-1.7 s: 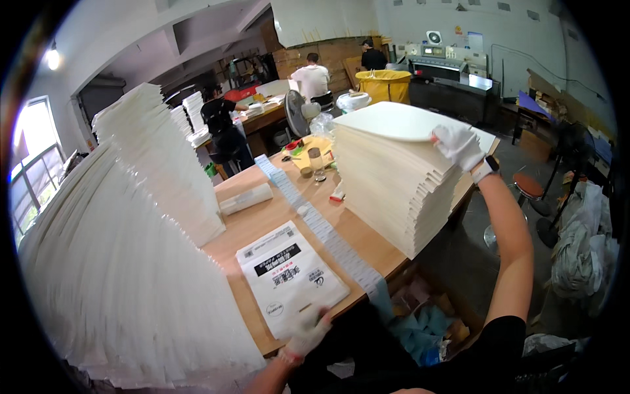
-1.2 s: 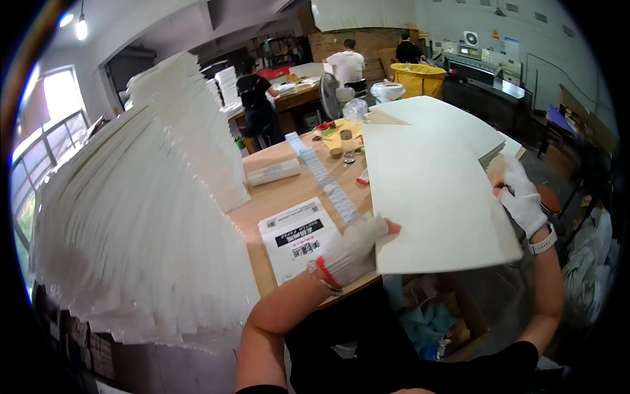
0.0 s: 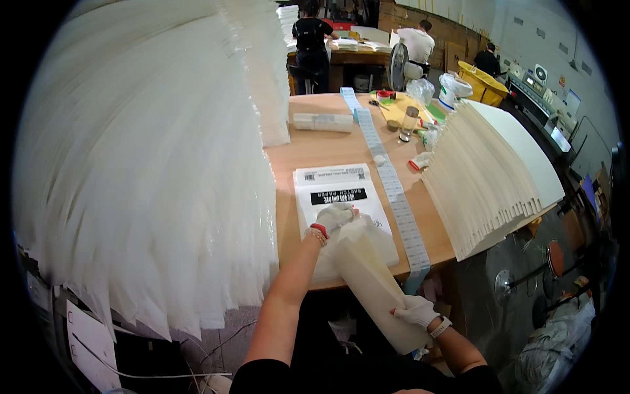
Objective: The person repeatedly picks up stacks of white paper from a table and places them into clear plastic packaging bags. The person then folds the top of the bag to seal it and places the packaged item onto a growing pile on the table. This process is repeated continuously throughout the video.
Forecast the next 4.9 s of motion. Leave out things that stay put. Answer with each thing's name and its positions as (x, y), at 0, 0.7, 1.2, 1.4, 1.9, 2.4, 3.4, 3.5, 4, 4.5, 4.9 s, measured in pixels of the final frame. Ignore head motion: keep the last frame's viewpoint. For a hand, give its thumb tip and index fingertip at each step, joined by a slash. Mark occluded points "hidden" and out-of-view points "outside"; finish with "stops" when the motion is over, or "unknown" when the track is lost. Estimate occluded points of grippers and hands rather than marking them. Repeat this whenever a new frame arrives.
white paper bundle: (376, 288) (386, 270) (390, 239) (387, 226) (351, 242) (353, 248) hidden hidden hidden hidden hidden
printed plastic sketch paper bag: (345, 219) (349, 194) (385, 231) (382, 218) (351, 242) (353, 248) (351, 256) (351, 256) (347, 256) (345, 262) (346, 261)
long strip of labels: (392, 187) (392, 187) (392, 187) (392, 187) (392, 187) (392, 187) (408, 192) (404, 192) (389, 183) stops
small white sticker: hidden hidden hidden hidden hidden hidden (427, 265) (426, 264) (338, 220) (313, 216) (313, 216)
left hand: (357, 210)/(354, 219) (374, 212)/(371, 207) (445, 283)/(448, 277) (431, 277)/(433, 269) (334, 305)/(311, 293) (318, 307)/(314, 300) (419, 267)/(416, 269) (420, 266)/(418, 268) (342, 308)/(339, 303) (299, 325)/(299, 326) (302, 325)/(299, 324)
right hand: (392, 309)/(399, 303) (387, 273)/(395, 265) (385, 272)/(387, 251) (378, 258)/(384, 236) (350, 293)/(350, 285) (366, 303)/(369, 292) (431, 272)/(430, 259) (433, 273)/(430, 265) (342, 219)/(341, 219) (318, 213)/(318, 214) (317, 212)/(318, 213)

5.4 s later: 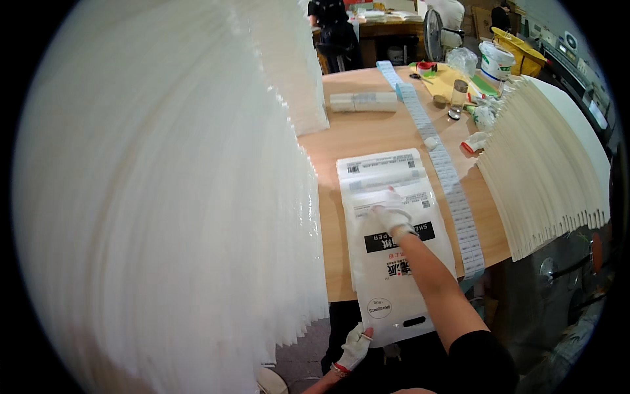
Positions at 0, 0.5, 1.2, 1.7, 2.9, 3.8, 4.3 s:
printed plastic sketch paper bag: (396, 264) (409, 253) hidden hidden hidden hidden hidden
white paper bundle: hidden hidden hidden (605, 151) (557, 255) (430, 302) (410, 252)
printed plastic sketch paper bag: hidden (386, 274) (386, 274) (386, 274) (386, 274) (391, 218) (388, 188)
left hand: (372, 329)/(373, 327) (414, 375)/(403, 378) unknown
right hand: (377, 204)/(389, 190) (425, 288)/(426, 275) unknown

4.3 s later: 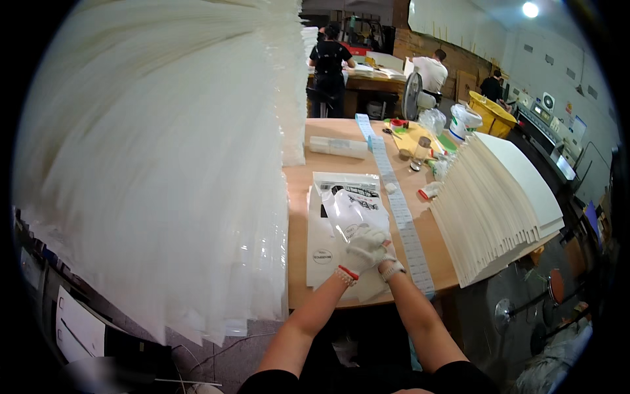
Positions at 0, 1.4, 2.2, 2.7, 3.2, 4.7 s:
printed plastic sketch paper bag: (352, 212) (362, 277) (357, 282) (357, 282) (351, 284) (358, 279)
long strip of labels: (399, 205) (399, 205) (405, 222) (405, 222) (402, 217) (402, 217)
small white sticker: hidden hidden hidden (436, 287) (329, 240) (329, 234)
left hand: (388, 243)/(382, 241) (347, 326)/(344, 322) (398, 297)/(396, 301) (416, 285)/(412, 291) (321, 339)/(316, 331) (344, 310)/(348, 304)
right hand: (366, 252)/(371, 244) (370, 320)/(369, 312) (428, 293)/(431, 294) (441, 289)/(439, 284) (338, 240)/(337, 241) (397, 288)/(402, 282)

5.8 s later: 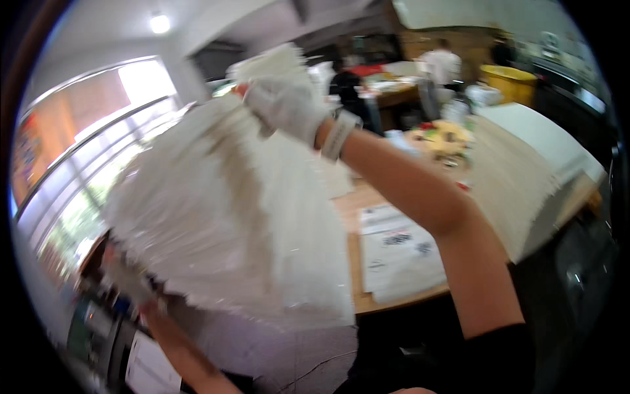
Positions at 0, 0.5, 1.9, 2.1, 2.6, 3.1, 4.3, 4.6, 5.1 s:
white paper bundle: hidden (520, 126) (480, 251) (468, 259) (426, 285) (422, 244) (411, 277) hidden hidden
printed plastic sketch paper bag: (399, 251) (399, 251) (395, 248) (395, 249) (392, 246) (401, 222) (410, 277) stops
long strip of labels: (433, 213) (433, 213) (433, 213) (433, 213) (433, 213) (433, 213) (433, 213) (433, 213) (445, 223)
left hand: (119, 252)/(119, 248) (352, 336)/(352, 332) (407, 279)/(401, 273) (404, 273)/(398, 272) (406, 227)/(405, 229) (409, 265)/(404, 250) (421, 331)/(424, 332) (388, 334)/(381, 329) (408, 333)/(409, 324)
right hand: (242, 99)/(252, 120) (547, 169)/(547, 154) (479, 289)/(482, 278) (473, 299)/(476, 287) (432, 292)/(441, 285) (418, 252)/(427, 242) (415, 317)/(414, 311) (435, 330)/(437, 321) (478, 294)/(482, 291)

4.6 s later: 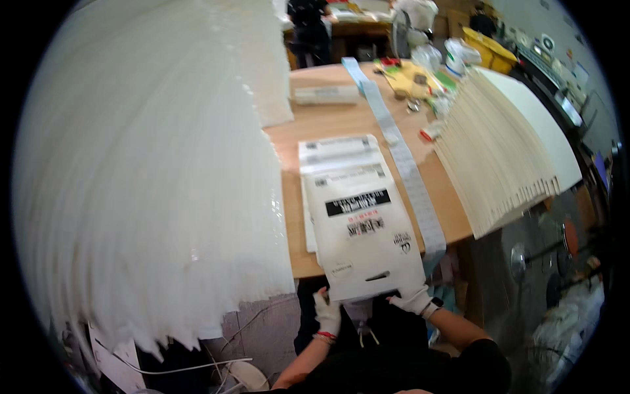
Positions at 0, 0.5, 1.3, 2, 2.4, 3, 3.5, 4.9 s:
printed plastic sketch paper bag: (364, 231) (363, 237) (363, 237) (356, 242) (357, 242) (359, 242) (373, 240) hidden
long strip of labels: (406, 167) (414, 174) (407, 172) (400, 155) stops
small white sticker: hidden hidden (438, 258) (322, 192) (323, 193) (323, 194) hidden hidden
left hand: (337, 294)/(328, 287) (362, 303)/(363, 292) (434, 251)/(431, 253) (311, 315)/(308, 314) (316, 312)/(313, 309) (338, 309)/(340, 316) (370, 274)/(362, 274) (282, 306)/(283, 303)
right hand: (390, 298)/(392, 287) (435, 260)/(439, 257) (447, 261)/(448, 258) (327, 189)/(327, 191) (328, 189)/(328, 190) (323, 194)/(329, 179) (402, 262)/(400, 251) (547, 177)/(548, 167)

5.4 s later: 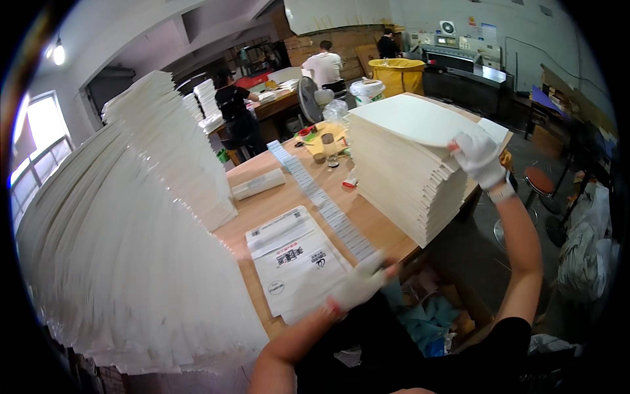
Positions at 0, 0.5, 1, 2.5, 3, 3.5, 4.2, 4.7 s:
white paper bundle: (413, 120) (405, 223) (386, 252) (319, 251) (320, 278) hidden hidden hidden
printed plastic sketch paper bag: (295, 261) (295, 261) (290, 265) (295, 237) (319, 276) (320, 288) (320, 294) (320, 294)
long strip of labels: (327, 207) (327, 207) (327, 207) (327, 207) (327, 207) (327, 207) (333, 221) (329, 227)
left hand: (394, 268)/(396, 261) (382, 276)/(378, 247) (312, 287)/(304, 283) (317, 286)/(309, 279) (341, 313)/(343, 312) (319, 345)/(311, 344) (357, 286)/(362, 288) (376, 274)/(378, 278)
right hand: (453, 150)/(456, 149) (464, 234)/(456, 242) (399, 288)/(401, 276) (327, 256)/(329, 248) (347, 311)/(343, 300) (357, 322)/(353, 312) (393, 266)/(393, 267) (394, 262)/(389, 258)

